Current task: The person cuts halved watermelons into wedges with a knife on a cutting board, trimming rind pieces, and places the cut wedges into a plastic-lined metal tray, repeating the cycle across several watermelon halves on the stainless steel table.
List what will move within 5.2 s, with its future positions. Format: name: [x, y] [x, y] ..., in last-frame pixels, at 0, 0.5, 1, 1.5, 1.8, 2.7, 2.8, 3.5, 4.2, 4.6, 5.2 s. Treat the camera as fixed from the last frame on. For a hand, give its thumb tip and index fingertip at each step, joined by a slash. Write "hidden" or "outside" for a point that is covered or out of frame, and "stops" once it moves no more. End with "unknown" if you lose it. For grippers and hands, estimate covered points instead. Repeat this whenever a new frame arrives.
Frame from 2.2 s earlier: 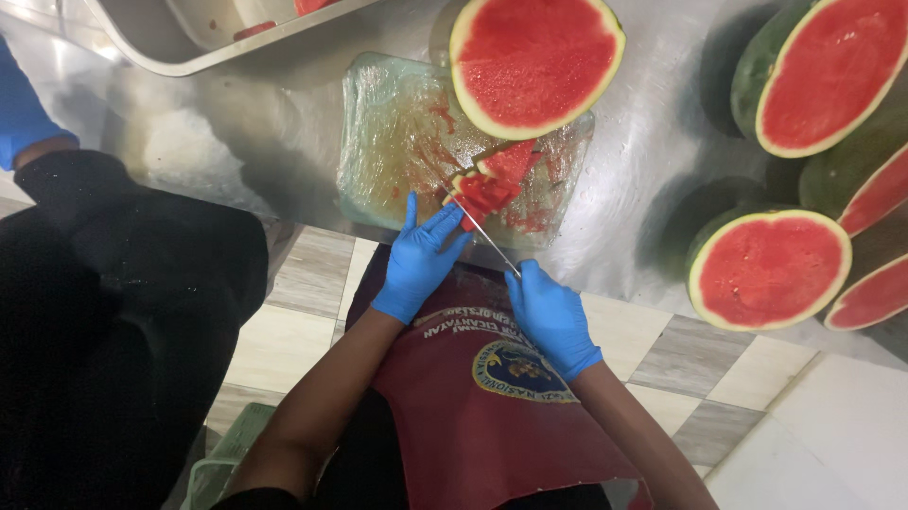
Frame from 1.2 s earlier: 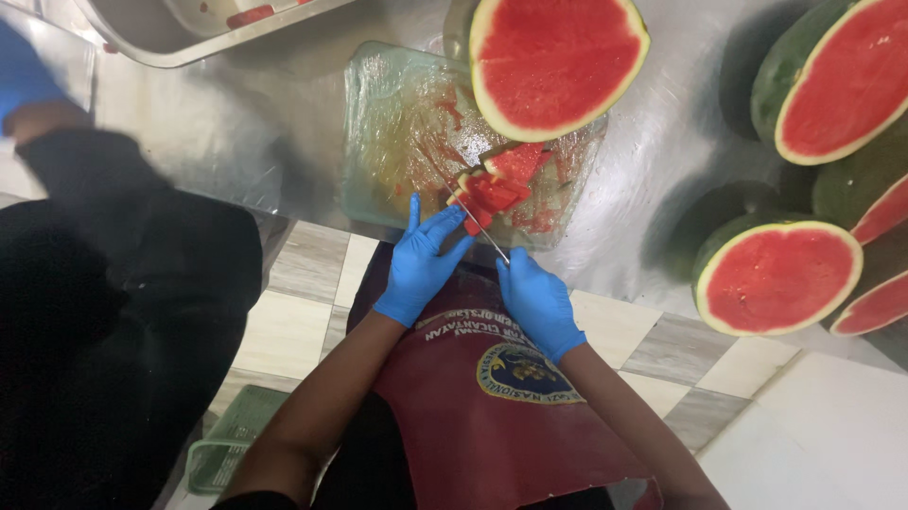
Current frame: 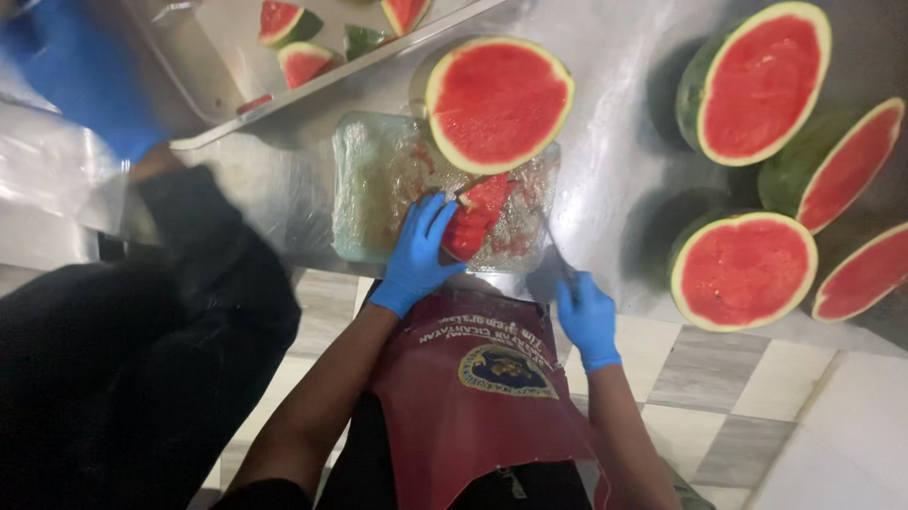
steel kitchen knife: [555, 248] [588, 196] [592, 213] [592, 213] [592, 213] [592, 213] [592, 213] [592, 213] [572, 202] [569, 196] [562, 123]
bunch of watermelon slices: [465, 231] [449, 232] [407, 229] [188, 3] [223, 54] [234, 60] [234, 60] hidden hidden hidden hidden
small stack of watermelon slices: [487, 194] [487, 194] [484, 189] [451, 203] [474, 194] [435, 226] [439, 214] [238, 30] [237, 11] stops
watermelon half: [498, 105] [498, 105] [498, 105] [498, 105] [498, 105] [498, 105] [498, 105] [498, 105] [479, 111] [472, 107] [469, 202]
left hand: [464, 265]/[449, 201] [445, 254]/[457, 208] [421, 247]/[396, 219] [241, 8]/outside [235, 27]/[185, 19] [403, 196]/[442, 195] [401, 194]/[442, 188] [247, 31]/[224, 14] [456, 96]/[418, 29] [443, 96]/[394, 49] [457, 197]/[400, 158]
right hand: [560, 282]/[571, 276] [565, 238]/[588, 220] [447, 193]/[495, 166] [446, 210]/[458, 174] [443, 204]/[480, 181] [429, 240]/[441, 190] [436, 216]/[454, 175] [547, 250]/[545, 231] [540, 249]/[565, 231] [512, 223]/[514, 216] [522, 190]/[518, 180]

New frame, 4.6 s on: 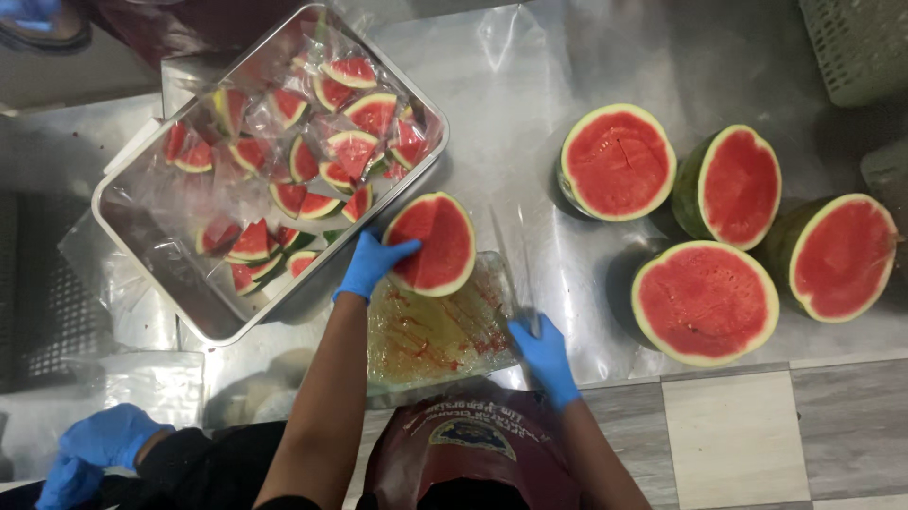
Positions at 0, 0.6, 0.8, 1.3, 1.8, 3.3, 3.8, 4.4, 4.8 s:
steel kitchen knife: [528, 283] [489, 232] [515, 309] [498, 344] [496, 345] [483, 329] [472, 312] [447, 295] [494, 335]
watermelon half: [430, 244] [444, 314] [440, 302] [442, 305] [443, 303] [444, 300] [448, 299] hidden hidden
left hand: [421, 243]/[382, 225] [453, 315]/[402, 299] [450, 296]/[399, 267] [454, 298]/[402, 265] [459, 298]/[404, 266] [460, 305]/[406, 273] [463, 303]/[411, 272] [449, 299]/[408, 271] [429, 297]/[415, 276]
right hand: [512, 323]/[516, 318] [505, 293]/[502, 285] [548, 342]/[545, 326] [550, 401]/[557, 390] [551, 397]/[561, 388] [527, 377]/[538, 372] [517, 362]/[523, 353] [487, 326]/[494, 310] [537, 372]/[544, 357]

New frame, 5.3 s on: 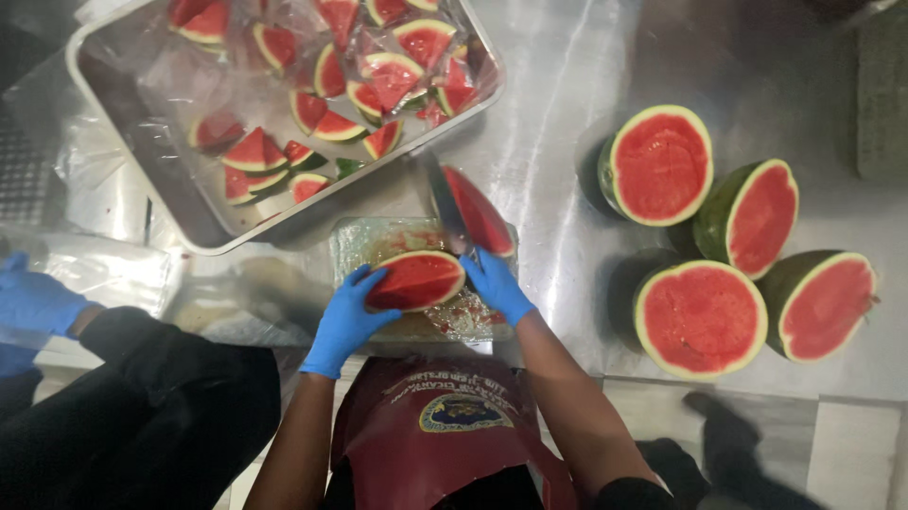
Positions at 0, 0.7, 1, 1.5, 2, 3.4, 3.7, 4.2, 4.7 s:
steel kitchen knife: [447, 210] [502, 293] [478, 303] [481, 305] [475, 279] [448, 298] [448, 304] [538, 300] [481, 303]
watermelon quarter section: [414, 280] [437, 281] [447, 286] [450, 286] [423, 299] [436, 298] [407, 293] [384, 289] [384, 289]
long watermelon quarter wedge: [478, 213] [488, 178] stops
left hand: [396, 313]/[382, 268] [426, 320]/[416, 263] [440, 329]/[424, 270] [443, 330]/[427, 269] [445, 317]/[382, 279] [444, 332]/[412, 286] [424, 318]/[380, 273] [461, 307]/[452, 259] [458, 305]/[443, 268]
right hand: [463, 259]/[465, 260] [520, 345]/[525, 340] [504, 356]/[514, 351] [505, 350]/[516, 340] [492, 317]/[498, 307] [473, 339]/[484, 336] [473, 334]/[477, 318] [538, 348]/[544, 348] [497, 353]/[506, 346]

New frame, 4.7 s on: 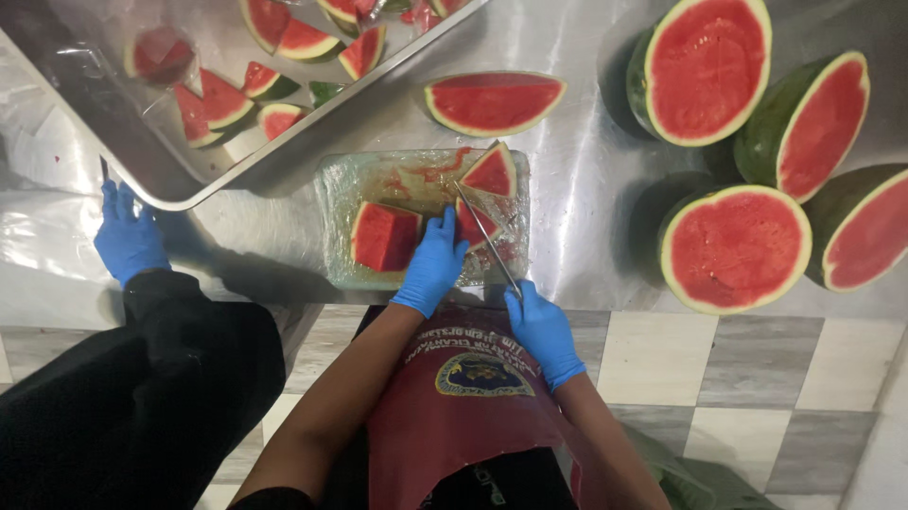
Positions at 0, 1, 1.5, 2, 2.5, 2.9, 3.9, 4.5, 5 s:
steel kitchen knife: [490, 242] [482, 225] [487, 239] [547, 300] [535, 193] [510, 170] [580, 240] [558, 256] [538, 235]
triangular watermelon end piece: [491, 171] [491, 171] [491, 171] [491, 171] [491, 171] [491, 171] [491, 171] [492, 178] [501, 208]
triangular watermelon end piece: [472, 224] [483, 219] [475, 212] [473, 212] [484, 241] [444, 222] [235, 46] [282, 75] [282, 75]
left hand: [465, 244]/[446, 206] [477, 244]/[456, 213] [468, 239]/[451, 204] [489, 228]/[455, 185] [488, 251]/[481, 213] [420, 215]/[440, 196] [213, 35]/[183, 28] [489, 197]/[485, 162] [497, 223]/[488, 182]
right hand: [509, 293]/[517, 285] [501, 268]/[514, 263] [505, 287]/[517, 276] [568, 344]/[578, 339] [494, 262]/[504, 236] [478, 236]/[480, 203] [540, 286]/[542, 283] [552, 303]/[565, 304] [540, 291]/[547, 280]

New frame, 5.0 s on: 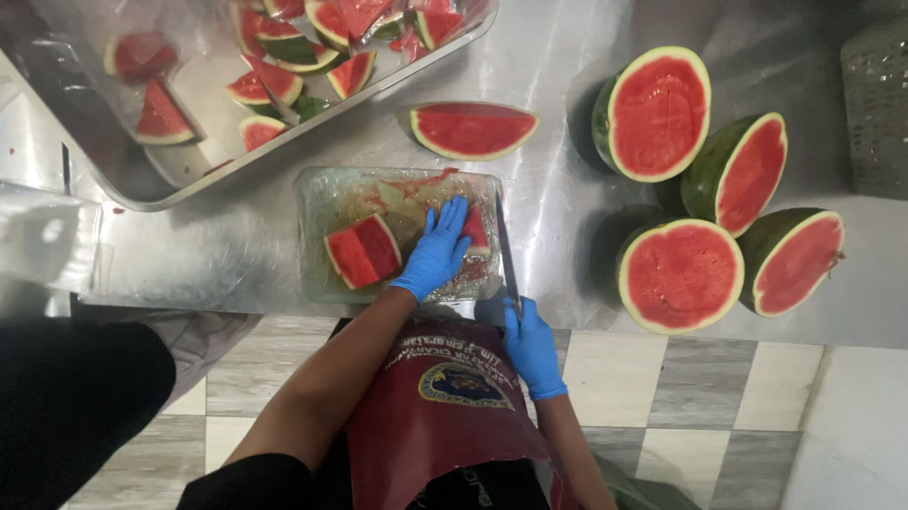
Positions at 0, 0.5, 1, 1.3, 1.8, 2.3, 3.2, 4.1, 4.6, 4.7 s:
steel kitchen knife: [506, 255] [493, 254] [487, 251] [486, 255] [574, 278] [547, 281] [500, 262] [460, 277] [464, 272] [465, 269]
watermelon quarter section: [363, 251] [363, 251] [363, 251] [363, 251] [363, 251] [363, 251] [399, 253] [436, 262] [441, 263] [443, 262]
triangular watermelon end piece: [472, 228] [473, 225] [479, 229] [481, 219] [482, 215] [378, 149] hidden hidden hidden hidden
left hand: [467, 242]/[460, 203] [473, 241]/[463, 210] [475, 248]/[465, 216] [467, 245]/[462, 209] [500, 237]/[490, 188] [412, 142]/[389, 141] [412, 278]/[374, 230] [442, 292]/[407, 249] [448, 295]/[414, 252] [450, 293]/[419, 250]
right hand: [508, 308]/[515, 299] [496, 304]/[506, 295] [489, 293]/[499, 292] [488, 293]/[489, 307] [554, 322]/[550, 332] [542, 323]/[539, 322] [522, 315]/[521, 305] [500, 319]/[508, 311] [495, 308]/[507, 303] [491, 301]/[501, 295]

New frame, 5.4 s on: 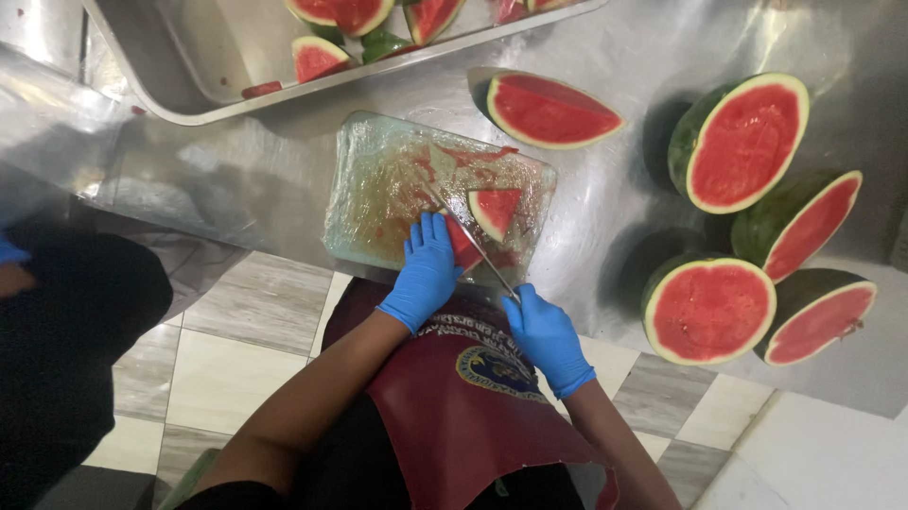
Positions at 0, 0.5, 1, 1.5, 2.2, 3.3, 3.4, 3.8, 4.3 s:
steel kitchen knife: [480, 249] [476, 259] [471, 234] [473, 264] [464, 238] [471, 263] [469, 263] [470, 258] [480, 244]
right hand: [504, 302]/[518, 296] [500, 304]/[516, 302] [495, 277]/[506, 269] [503, 306]/[517, 302] [485, 279]/[490, 267] [506, 313]/[521, 309] [504, 312]/[518, 310] [488, 290]/[501, 285] [506, 294]/[516, 290]

